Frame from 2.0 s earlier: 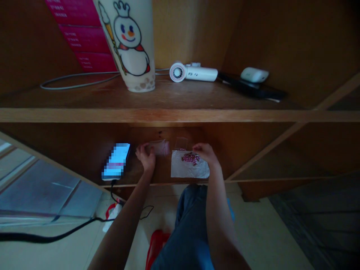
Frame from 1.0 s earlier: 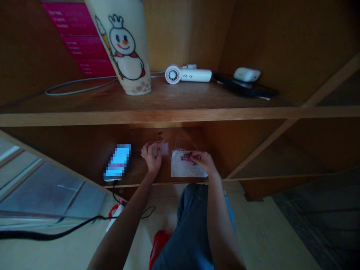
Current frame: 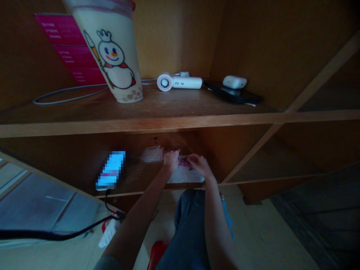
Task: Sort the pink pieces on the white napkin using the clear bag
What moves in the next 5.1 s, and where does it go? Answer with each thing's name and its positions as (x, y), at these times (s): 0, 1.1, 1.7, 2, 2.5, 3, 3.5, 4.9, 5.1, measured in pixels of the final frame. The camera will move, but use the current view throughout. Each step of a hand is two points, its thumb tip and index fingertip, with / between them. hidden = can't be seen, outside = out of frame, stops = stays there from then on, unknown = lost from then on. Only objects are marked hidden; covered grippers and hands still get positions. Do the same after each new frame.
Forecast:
small clear plastic zip bag: (178, 149) (182, 151) (190, 154) (189, 153) (186, 153) stops
left hand: (175, 156)/(179, 154) (175, 145)/(175, 142) (178, 149)/(177, 146) (192, 153)/(189, 157) (188, 153)/(187, 155) (187, 152)/(187, 154) (185, 152)/(187, 153) stops
right hand: (189, 159)/(187, 159) (192, 153)/(189, 155) (194, 152)/(193, 156) (190, 154)/(190, 156) (188, 156)/(186, 156) (187, 156)/(186, 156) (189, 153)/(189, 154) stops

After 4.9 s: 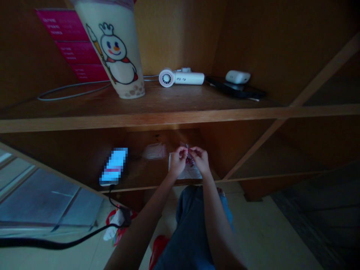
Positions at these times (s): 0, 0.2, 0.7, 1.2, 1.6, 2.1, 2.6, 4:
left hand: (188, 150)/(189, 151) (187, 151)/(189, 151) (187, 151)/(189, 152) (184, 151)/(185, 151) (176, 149)/(173, 144) (177, 148)/(175, 146) (181, 150)/(180, 148) (178, 149)/(181, 146)
right hand: (190, 150)/(188, 152) (190, 150)/(188, 151) (197, 148)/(195, 146) (194, 147)/(190, 146) (191, 149)/(189, 148) (199, 146)/(197, 145) (195, 146)/(193, 152) (198, 144)/(191, 145)

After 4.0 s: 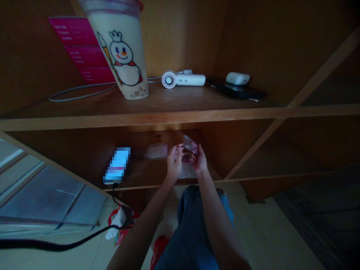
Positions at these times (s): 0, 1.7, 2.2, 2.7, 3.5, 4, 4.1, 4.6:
small clear plastic zip bag: (190, 145) (191, 144) (186, 147) (164, 142) (155, 149) (157, 149) stops
left hand: (180, 148)/(183, 145) (187, 149)/(189, 144) (188, 150)/(180, 140) (164, 146)/(157, 139) (154, 150)/(147, 144) (155, 151)/(150, 145) stops
right hand: (199, 143)/(193, 145) (199, 144)/(194, 150) (196, 145)/(194, 151) (203, 144)/(200, 150) (203, 144)/(201, 152) (202, 144)/(199, 150) (202, 144)/(199, 150) (201, 143)/(196, 147)

